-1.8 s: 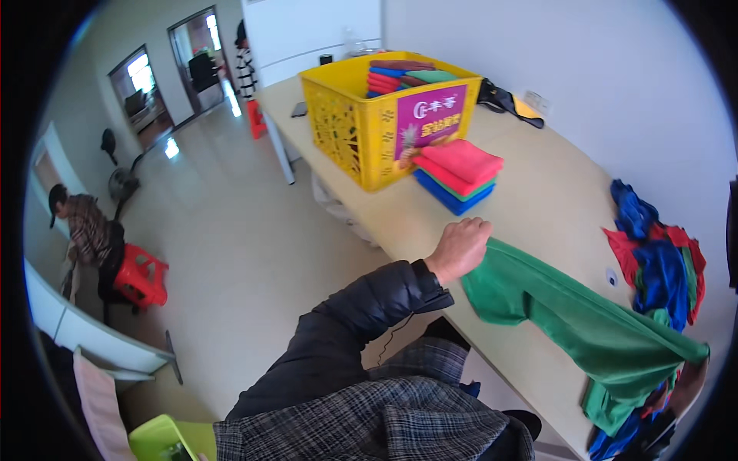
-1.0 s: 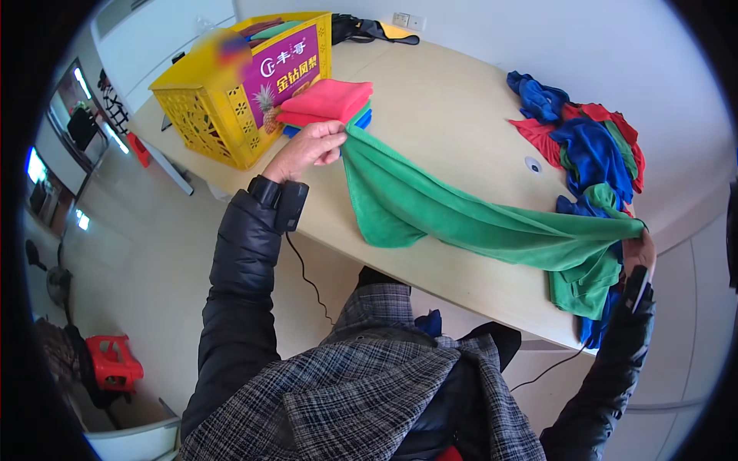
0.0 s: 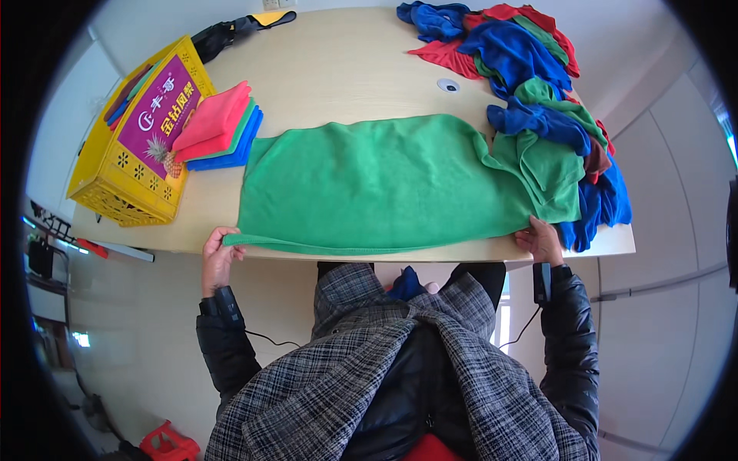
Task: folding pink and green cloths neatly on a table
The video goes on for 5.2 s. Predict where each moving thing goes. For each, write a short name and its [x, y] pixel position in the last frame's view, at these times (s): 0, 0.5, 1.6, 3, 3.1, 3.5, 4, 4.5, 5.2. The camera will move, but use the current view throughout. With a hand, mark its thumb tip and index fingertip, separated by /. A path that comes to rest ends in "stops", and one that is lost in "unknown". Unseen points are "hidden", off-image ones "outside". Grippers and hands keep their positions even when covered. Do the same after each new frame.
green cloth: [381, 187] [389, 196] [393, 216] [414, 122] [408, 122] [385, 134] [364, 123] [410, 129] [376, 127]
left hand: [232, 238]/[235, 232] [306, 188]/[311, 183] [393, 155]/[391, 150] [264, 33]/[266, 31] [258, 30]/[262, 29] [245, 26]/[248, 30] [241, 5]/[245, 8] [248, 19]/[255, 14] [226, 47]/[235, 41]
right hand: [532, 214]/[528, 218] [468, 160]/[467, 170] [410, 189]/[417, 167] [555, 99]/[539, 87] [556, 105]/[538, 89] [558, 159]/[523, 119] [544, 169]/[536, 156] [586, 94]/[591, 91] [567, 63]/[561, 52]

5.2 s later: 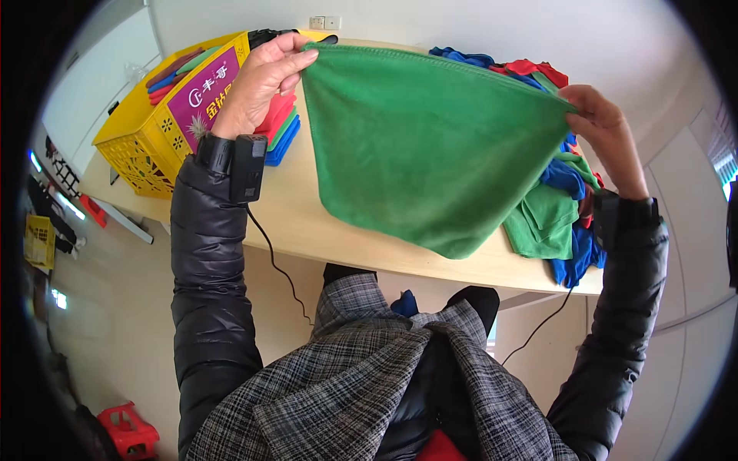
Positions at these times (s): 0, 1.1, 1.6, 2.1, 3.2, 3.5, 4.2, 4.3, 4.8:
green cloth: [421, 144] [405, 203] [408, 210] [409, 209] [416, 206] [427, 190] [437, 117] [436, 111] [411, 199]
left hand: [315, 51]/[321, 48] [452, 287]/[452, 283] [334, 202]/[326, 198] [322, 218]/[317, 209] [340, 240]/[342, 228] [329, 195]/[331, 184] [347, 62]/[341, 54] [341, 79]/[339, 70] [330, 240]/[334, 234]
right hand: [567, 114]/[564, 105] [455, 246]/[452, 235] [444, 292]/[443, 264] [457, 283]/[453, 269] [473, 271]/[470, 259] [506, 231]/[503, 220] [542, 112]/[534, 105] [541, 130]/[535, 120] [479, 261]/[478, 254]

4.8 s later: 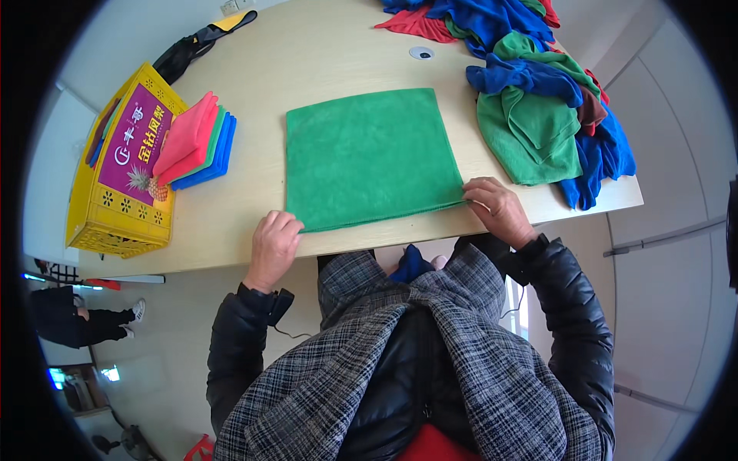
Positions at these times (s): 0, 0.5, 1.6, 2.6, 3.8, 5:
green cloth: [371, 158] [371, 178] [372, 165] [377, 176] [369, 172] [366, 185]
left hand: [298, 236]/[299, 229] [311, 179]/[310, 168] [360, 200]/[348, 168] [315, 207]/[303, 176] [285, 160]/[282, 162] [285, 201]/[271, 180]
right hand: [472, 206]/[469, 198] [412, 162]/[409, 141] [383, 200]/[390, 162] [441, 175]/[451, 141] [431, 134]/[437, 143] [454, 182]/[459, 165]

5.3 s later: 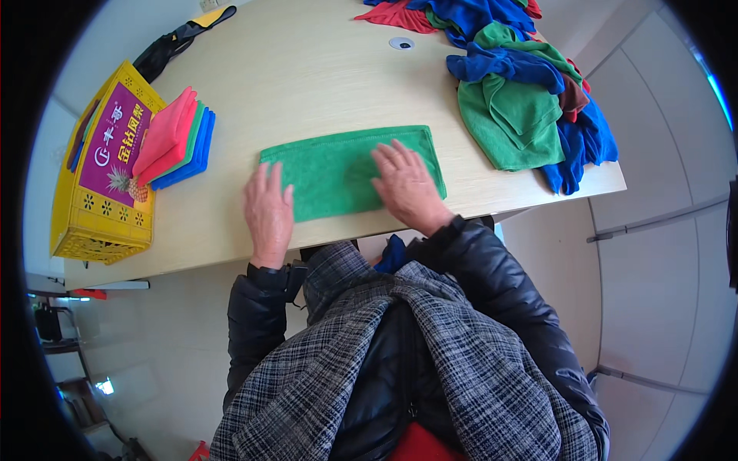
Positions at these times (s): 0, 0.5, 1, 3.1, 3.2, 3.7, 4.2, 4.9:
green cloth: [349, 173] [349, 171] [350, 172] [325, 178] [326, 177] [370, 164] stops
left hand: [285, 188]/[273, 161] [309, 191]/[296, 165] [347, 195]/[338, 167] [259, 172]/[266, 159] [269, 158]/[275, 146] [382, 139]/[370, 143] [402, 146]/[387, 150] [356, 185]/[346, 155]
right hand: [382, 179]/[384, 148] [405, 162]/[419, 133] [381, 176]/[387, 147] [329, 187]/[332, 155] [331, 190]/[331, 159] [358, 252]/[345, 223] [357, 252]/[345, 226] [363, 254]/[351, 224]

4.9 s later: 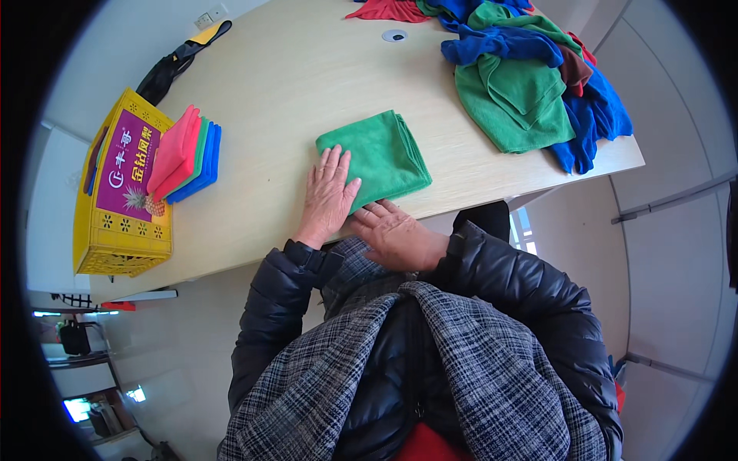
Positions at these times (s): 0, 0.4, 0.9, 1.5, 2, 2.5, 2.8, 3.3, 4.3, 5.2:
left hand: [357, 182]/[345, 154] [362, 185]/[348, 153] [351, 177]/[336, 148] [368, 200]/[354, 163] [364, 210]/[349, 172] [354, 161]/[339, 134] [349, 161]/[331, 136] [365, 210]/[355, 174] [351, 211]/[348, 184] [395, 191]/[371, 153]
right hand: [369, 251]/[355, 221] [344, 170]/[349, 139] [383, 147]/[390, 117] unknown

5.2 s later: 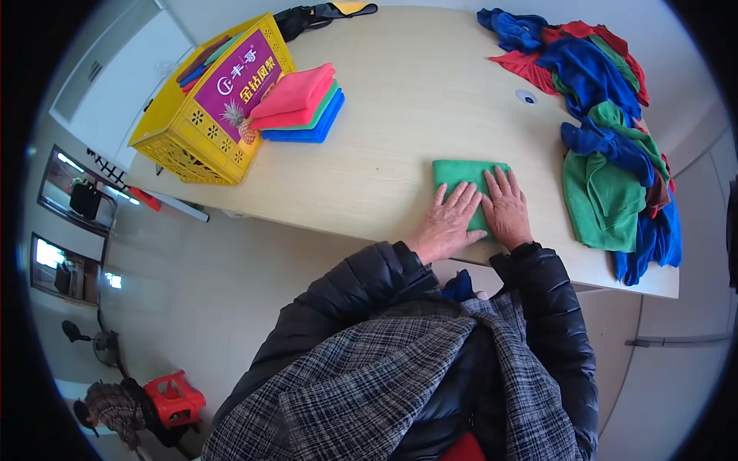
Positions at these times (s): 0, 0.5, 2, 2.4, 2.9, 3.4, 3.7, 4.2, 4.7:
green cloth: [473, 196] [469, 195] [461, 206] [462, 202] [470, 201] [467, 196] [466, 196] [465, 197] [452, 200]
left hand: [481, 232]/[475, 190] [465, 223]/[459, 187] [458, 210]/[445, 175] [463, 223]/[447, 184] [452, 215]/[443, 181] [436, 229]/[425, 202] [463, 204]/[453, 173] [465, 214]/[451, 178] [420, 203]/[405, 186]
right hand: [482, 196]/[490, 170] [471, 204]/[478, 177] [462, 189]/[469, 161] [458, 189]/[465, 161] [461, 210]/[466, 181] [478, 202]/[483, 178] [464, 198]/[471, 171] [470, 196]/[480, 170] [476, 193]/[491, 168]

